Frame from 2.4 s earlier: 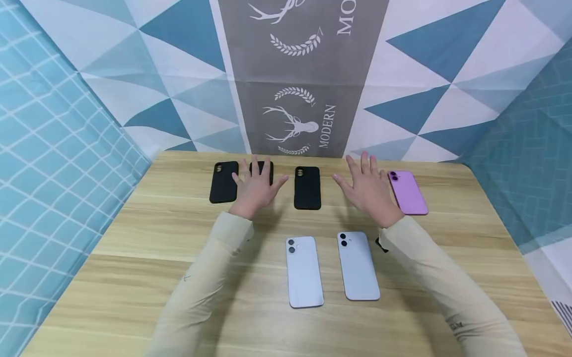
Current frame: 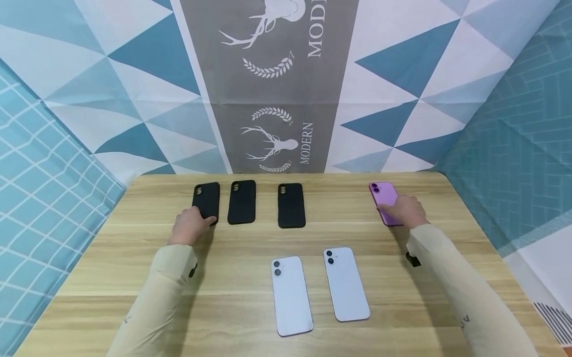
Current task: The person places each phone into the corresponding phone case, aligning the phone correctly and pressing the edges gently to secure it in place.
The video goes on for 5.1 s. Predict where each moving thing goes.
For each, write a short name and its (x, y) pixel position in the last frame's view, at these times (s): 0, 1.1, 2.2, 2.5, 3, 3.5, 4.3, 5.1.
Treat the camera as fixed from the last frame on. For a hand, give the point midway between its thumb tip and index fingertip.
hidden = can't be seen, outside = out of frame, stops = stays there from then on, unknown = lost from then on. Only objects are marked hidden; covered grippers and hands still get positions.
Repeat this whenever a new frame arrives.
pink phone: (388, 203) (389, 202) (387, 202) (387, 202) (385, 201) (380, 200) (370, 199) (362, 198)
black phone case: (206, 203) (206, 204) (207, 206) (207, 206) (209, 203) (223, 199) (247, 198) (270, 198)
left hand: (199, 218) (191, 217) (187, 214) (187, 214) (189, 210) (204, 208) (229, 207) (254, 206)
right hand: (386, 209) (391, 203) (395, 195) (395, 195) (396, 196) (390, 194) (379, 193) (369, 191)

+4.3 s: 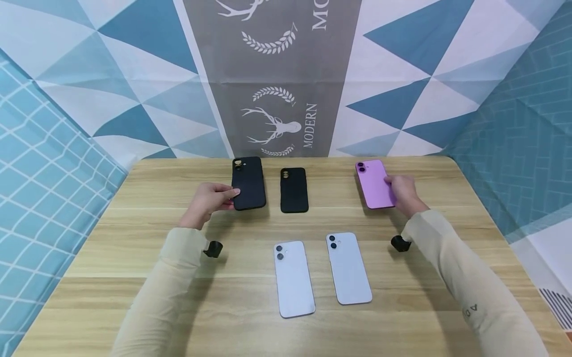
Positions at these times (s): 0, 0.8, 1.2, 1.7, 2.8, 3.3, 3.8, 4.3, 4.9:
pink phone: (375, 183) (367, 183) (360, 179) (355, 179) (351, 176) stops
black phone case: (248, 182) (273, 182) (282, 179) (290, 182) (312, 179) (316, 178) (321, 179) (324, 179) (326, 179)
left hand: (231, 192) (256, 191) (266, 188) (274, 189) (296, 188) (301, 187) (306, 188) (309, 188) (312, 188)
right hand: (384, 177) (374, 176) (368, 172) (364, 172) (359, 170) (357, 169) (356, 170) (353, 170) (348, 172)

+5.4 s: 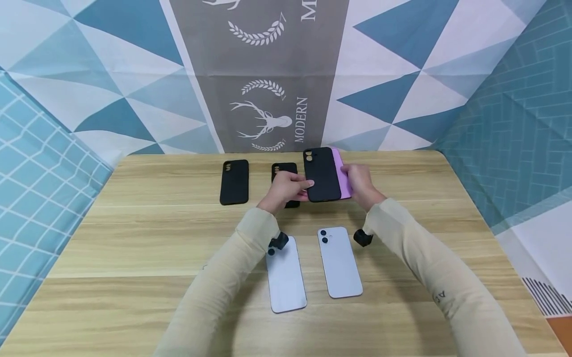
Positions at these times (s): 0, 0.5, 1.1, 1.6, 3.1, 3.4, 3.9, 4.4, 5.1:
pink phone: (341, 174) (342, 175) (333, 178) (331, 178) (329, 174) (326, 180) (320, 191) (318, 195) (305, 177)
black phone case: (322, 175) (325, 174) (327, 175) (328, 176) (328, 173) (326, 180) (320, 191) (318, 195) (305, 177)
left hand: (307, 183) (311, 184) (313, 186) (314, 187) (302, 169) (293, 160) (295, 169) (296, 172) (277, 162)
right hand: (337, 167) (337, 167) (333, 165) (333, 165) (330, 164) (325, 166) (315, 177) (312, 180) (326, 173)

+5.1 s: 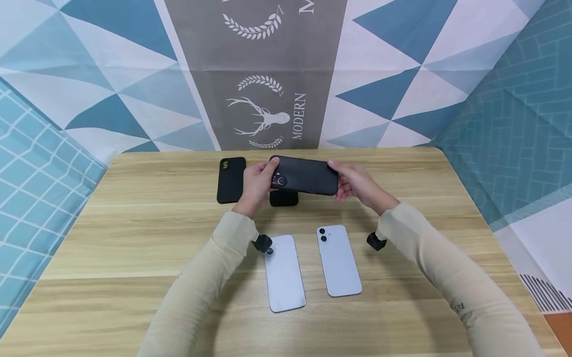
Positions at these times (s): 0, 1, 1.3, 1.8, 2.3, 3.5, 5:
pink phone: (304, 176) (294, 170) (293, 169) (291, 169) (292, 169) (289, 169) (295, 168)
black phone case: (304, 176) (294, 170) (293, 169) (291, 169) (292, 169) (289, 169) (295, 168)
left hand: (275, 160) (262, 162) (260, 163) (259, 163) (259, 162) (255, 164) (288, 177)
right hand: (325, 171) (322, 182) (322, 181) (319, 182) (318, 183) (316, 177) (319, 159)

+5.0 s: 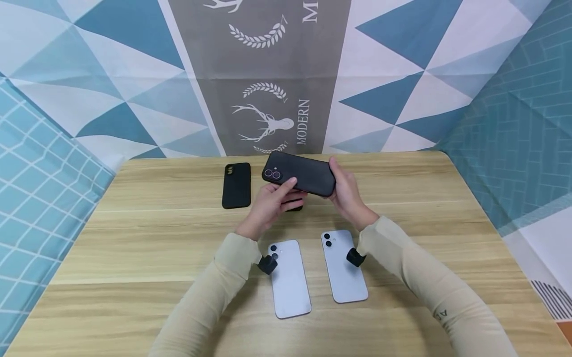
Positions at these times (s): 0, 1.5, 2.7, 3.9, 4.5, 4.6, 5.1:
pink phone: (299, 174) (306, 182) (310, 169) (320, 175) (315, 180) (316, 182) (330, 178)
black phone case: (299, 174) (306, 182) (310, 169) (320, 175) (315, 180) (316, 182) (330, 178)
left hand: (293, 182) (285, 180) (287, 190) (293, 186) (296, 192) (297, 194) (264, 184)
right hand: (323, 164) (327, 162) (336, 162) (330, 172) (322, 178) (324, 180) (339, 176)

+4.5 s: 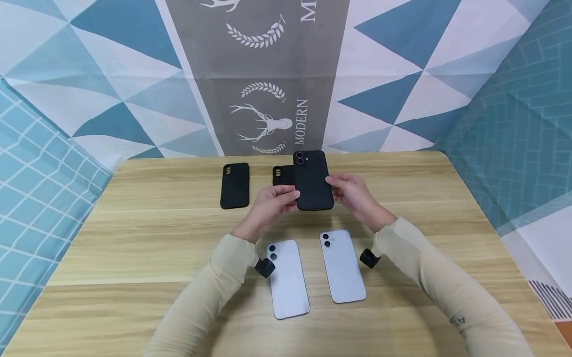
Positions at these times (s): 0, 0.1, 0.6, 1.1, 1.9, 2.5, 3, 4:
pink phone: (314, 180) (315, 182) (329, 178) (333, 177) (329, 180) stops
black phone case: (314, 180) (315, 182) (329, 178) (333, 177) (329, 180) stops
left hand: (295, 192) (295, 195) (262, 184) (232, 178) (222, 183) (225, 187) stops
right hand: (320, 178) (322, 180) (337, 176) (341, 174) (338, 176) (328, 184) (325, 189) (326, 193)

